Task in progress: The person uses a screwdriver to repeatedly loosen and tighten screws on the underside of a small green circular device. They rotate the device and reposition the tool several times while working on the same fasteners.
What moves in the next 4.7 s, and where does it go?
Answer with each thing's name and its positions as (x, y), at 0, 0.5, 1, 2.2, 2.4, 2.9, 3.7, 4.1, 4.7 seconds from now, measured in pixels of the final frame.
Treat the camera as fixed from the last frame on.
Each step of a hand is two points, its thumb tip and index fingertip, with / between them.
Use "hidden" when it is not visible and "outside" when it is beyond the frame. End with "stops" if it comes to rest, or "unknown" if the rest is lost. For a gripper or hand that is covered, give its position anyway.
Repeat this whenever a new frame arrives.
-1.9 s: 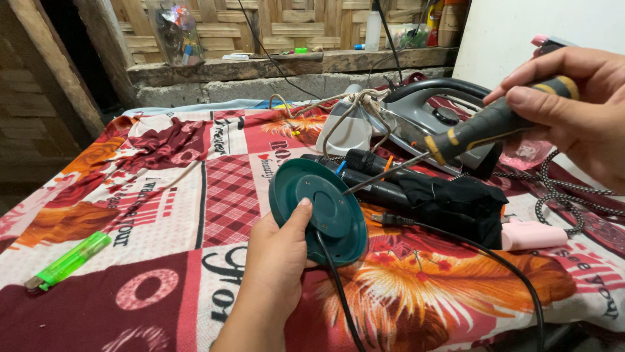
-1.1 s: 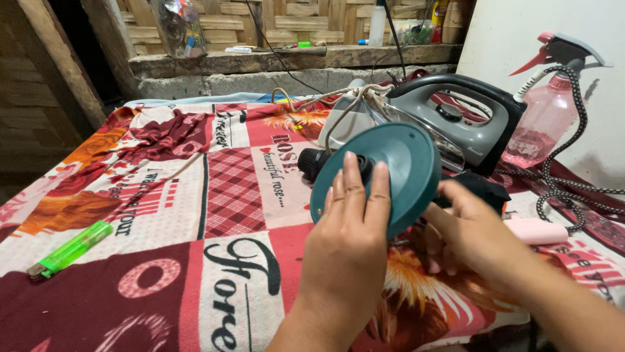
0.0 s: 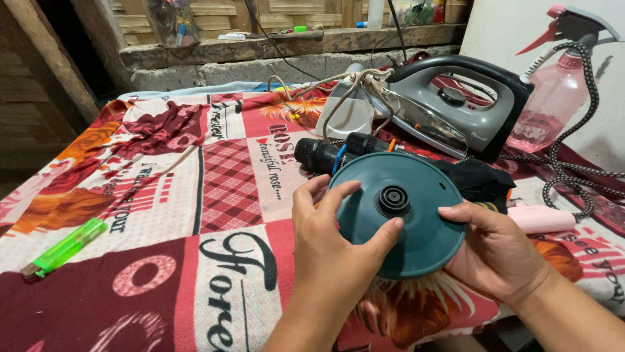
green round kettle base with black cord: (395, 214) (392, 218) (400, 214) (387, 213) (371, 203) (269, 180) (287, 185) stops
black and yellow screwdriver: hidden (486, 207) (486, 207) hidden hidden (421, 226) (427, 177) stops
left hand: (391, 226)/(353, 187) (406, 196)/(316, 185) (406, 199)/(329, 174) (402, 205)/(314, 177) (371, 187)/(312, 179) (253, 174)/(305, 180) (290, 184)/(333, 192) stops
right hand: (447, 207)/(408, 192) (444, 212)/(406, 199) (451, 210)/(413, 198) (456, 184)/(404, 188) (467, 171)/(401, 174) (442, 247)/(437, 212) (453, 193)/(456, 158) (450, 190)/(454, 156) (452, 192)/(450, 152)

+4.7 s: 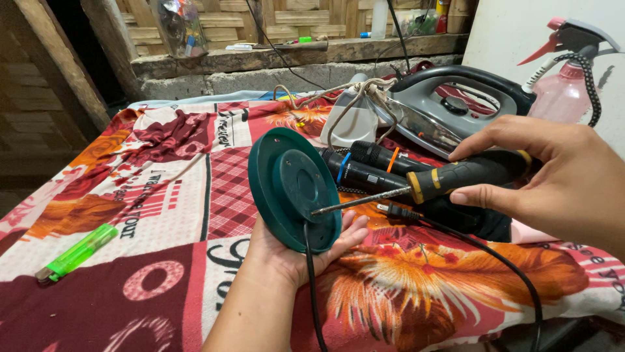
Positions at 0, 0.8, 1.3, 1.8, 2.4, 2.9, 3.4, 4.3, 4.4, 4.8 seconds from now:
black and yellow screwdriver: (430, 183) (435, 163) (428, 165) (428, 174) (431, 170) (429, 168) (431, 182) (437, 176) (439, 178) (433, 177)
right hand: (456, 199)/(454, 160) (491, 158)/(484, 98) (486, 158)/(477, 130) (480, 143)/(471, 131) (500, 170)/(483, 117) (502, 127)/(490, 122) (500, 139)/(484, 116) (506, 162)/(497, 111) (502, 178)/(489, 138) (501, 139)/(488, 139)

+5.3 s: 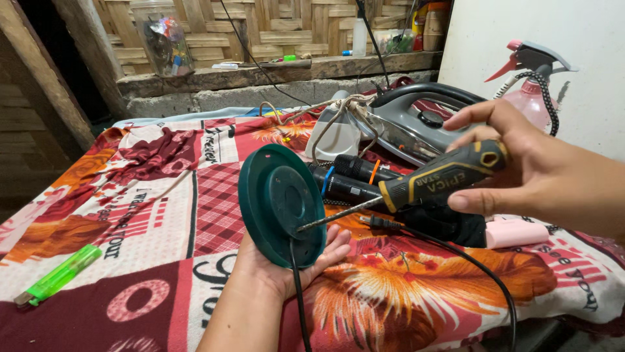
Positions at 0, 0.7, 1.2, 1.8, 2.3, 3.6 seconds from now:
black and yellow screwdriver: (405, 192) (407, 190) (407, 193) (417, 206) (415, 201) (407, 201)
left hand: (284, 203)/(321, 217) (283, 203)/(320, 217) (278, 196)/(316, 205) (281, 196)/(318, 214) (277, 198)/(317, 208) (274, 192)/(315, 205)
right hand: (455, 161)/(458, 168) (452, 193)/(449, 145) (443, 205)/(443, 159) (470, 215)/(462, 158) (461, 186)/(465, 183) (434, 202)/(435, 182)

